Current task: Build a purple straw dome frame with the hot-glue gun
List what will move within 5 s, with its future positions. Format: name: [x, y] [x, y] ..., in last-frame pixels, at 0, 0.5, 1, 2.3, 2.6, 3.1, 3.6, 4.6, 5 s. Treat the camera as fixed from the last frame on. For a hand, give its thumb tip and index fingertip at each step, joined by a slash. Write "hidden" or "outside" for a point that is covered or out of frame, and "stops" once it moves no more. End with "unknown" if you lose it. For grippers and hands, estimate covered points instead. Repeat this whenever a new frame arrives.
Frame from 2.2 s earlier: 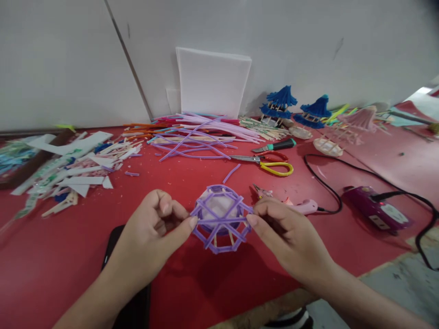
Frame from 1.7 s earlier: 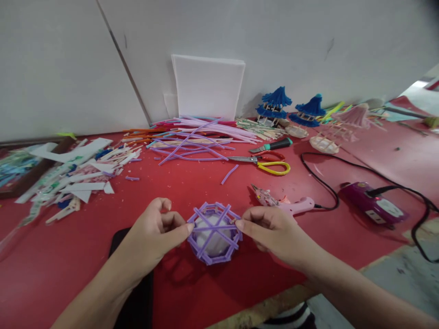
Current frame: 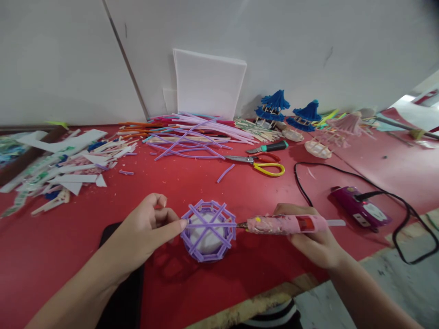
pink hot-glue gun: [285, 225] [284, 224] [289, 223] [267, 202] [266, 193] stops
left hand: [187, 217]/[166, 210] [187, 219]/[166, 210] [186, 221]/[166, 210] [187, 216]/[180, 209] [190, 216]/[184, 210] [209, 268]/[217, 231] [227, 307]/[226, 230] [222, 300]/[226, 228] [222, 299]/[226, 228]
right hand: [284, 233]/[293, 236] [283, 230]/[300, 236] [290, 232]/[281, 225] [261, 205]/[249, 201] [245, 225]/[242, 227] [241, 223]/[239, 228] [247, 221]/[242, 226] [251, 227]/[240, 231] [259, 234]/[242, 234]

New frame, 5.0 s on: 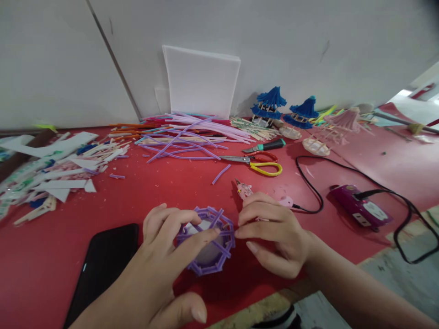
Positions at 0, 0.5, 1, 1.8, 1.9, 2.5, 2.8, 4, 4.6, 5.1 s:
purple straw dome frame: [207, 239] [206, 240] [214, 217] [200, 231] [201, 231] [193, 229] [191, 223] [184, 216] stops
pink hot-glue gun: [261, 196] [261, 196] [261, 196] [260, 206] [265, 203] [254, 194] [257, 197] [246, 200] stops
left hand: [212, 319]/[219, 236] [212, 282]/[198, 216] [179, 239]/[192, 209] [194, 253]/[191, 211] [205, 276]/[195, 210] [199, 268]/[190, 205] [192, 239]/[178, 193] [188, 233]/[196, 205] stops
right hand: [254, 241]/[236, 242] [252, 225]/[230, 223] [254, 215]/[235, 213] [272, 202]/[261, 199] [281, 205]/[267, 188] [260, 200]/[252, 194] [253, 205]/[258, 209] stops

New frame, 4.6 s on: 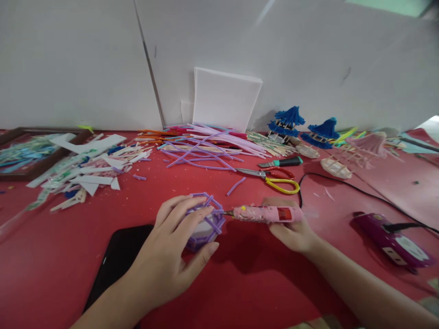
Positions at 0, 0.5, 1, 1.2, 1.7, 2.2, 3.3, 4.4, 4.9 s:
purple straw dome frame: [204, 222] [204, 223] [204, 222] [204, 222] [204, 222] [203, 222] [207, 254] [225, 238] [226, 238]
pink hot-glue gun: [264, 215] [264, 214] [264, 214] [267, 215] [265, 217] [273, 213] [308, 208] stops
short purple straw: [236, 186] [236, 186] [236, 186] [236, 186] [236, 186] hidden [228, 182] [231, 221] [251, 259]
left hand: [207, 240]/[212, 211] [207, 241]/[213, 211] [207, 243]/[216, 213] [208, 242]/[215, 213] [208, 243]/[216, 213] [207, 241]/[216, 214] [187, 207]/[190, 204] [211, 235]/[203, 218] [212, 247]/[218, 249]
right hand: [268, 222]/[279, 226] [268, 221]/[280, 226] [270, 222]/[277, 225] [271, 222]/[276, 225] [266, 224]/[268, 225] [277, 218]/[271, 215] [234, 185]/[232, 186] [241, 221]/[237, 225] [228, 266]/[230, 255]

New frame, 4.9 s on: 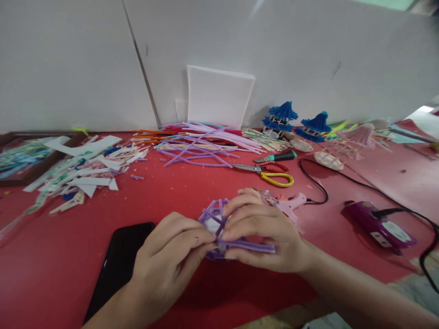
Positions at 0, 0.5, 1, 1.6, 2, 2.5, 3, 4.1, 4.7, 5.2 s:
short purple straw: [244, 245] [252, 256] [239, 232] [224, 219] [226, 215] [224, 215] [224, 216] [256, 245] [250, 246] [238, 227]
left hand: [209, 239]/[214, 240] [214, 246]/[220, 252] [207, 233]/[209, 242] [198, 220]/[195, 228] [197, 217]/[198, 225] [192, 221]/[191, 231] [198, 218]/[195, 231] [214, 239]/[212, 251] [211, 234]/[211, 248] [203, 225]/[202, 237]
right hand: [224, 254]/[225, 244] [224, 265]/[230, 257] [239, 236]/[249, 235] [241, 217]/[238, 222] [247, 211]/[247, 216] [243, 213]/[247, 220] [244, 215]/[246, 222] [240, 253]/[239, 253] [244, 257]/[250, 256] [252, 230]/[255, 229]

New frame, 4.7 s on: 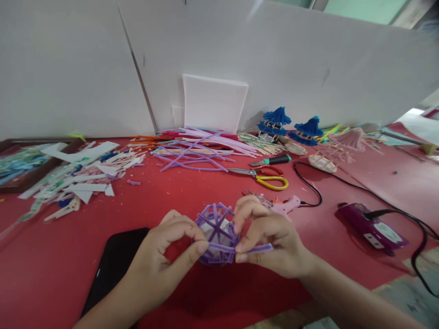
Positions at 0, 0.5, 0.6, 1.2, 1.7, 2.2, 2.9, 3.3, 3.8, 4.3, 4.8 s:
pink hot-glue gun: [276, 206] [276, 206] [276, 206] [276, 206] [276, 206] [276, 206] [272, 209] [272, 230] [260, 220] stops
short purple straw: [238, 249] [226, 231] [224, 229] [216, 226] [216, 229] [215, 229] [177, 181] [187, 188] [191, 191] stops
left hand: [205, 239]/[204, 253] [197, 230]/[196, 242] [196, 228]/[195, 240] [191, 225]/[191, 237] [194, 227]/[192, 240] [195, 230]/[192, 243] [168, 200]/[164, 205] [173, 203]/[170, 212] [176, 205]/[173, 217] stops
right hand: [235, 261]/[241, 260] [244, 234]/[246, 233] [245, 231]/[245, 229] [237, 221]/[243, 226] [236, 223]/[245, 231] [235, 223]/[246, 230] [292, 213]/[272, 199] [273, 230]/[267, 228] [267, 225]/[273, 228] [268, 222]/[277, 226] [268, 222]/[280, 227]

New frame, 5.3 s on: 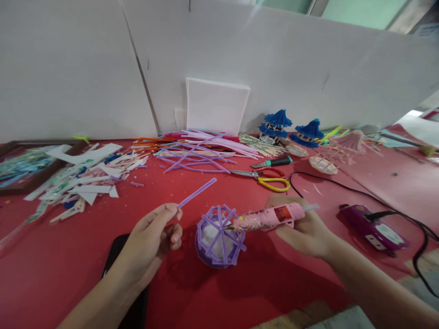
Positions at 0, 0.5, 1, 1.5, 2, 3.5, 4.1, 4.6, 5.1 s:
pink hot-glue gun: [267, 218] [280, 213] [278, 203] [278, 203] [278, 203] [278, 203] [278, 203] [278, 203] [275, 207]
short purple straw: [197, 193] [210, 208] [219, 222] [223, 223] [223, 226] [220, 229] [221, 228] stops
left hand: [181, 207]/[178, 216] [188, 216]/[183, 226] [195, 223]/[193, 231] [197, 223]/[195, 235] [200, 225]/[197, 237] [200, 227]/[194, 243] [197, 231]/[199, 224] [228, 286]/[220, 230] [225, 292]/[219, 230]
right hand: [272, 223]/[284, 229] [284, 217]/[274, 204] [247, 225]/[244, 223] [244, 224]/[244, 227] [244, 221]/[247, 232] [240, 225]/[250, 233] [240, 225]/[249, 231] [240, 226]/[248, 231] [292, 210]/[276, 192]

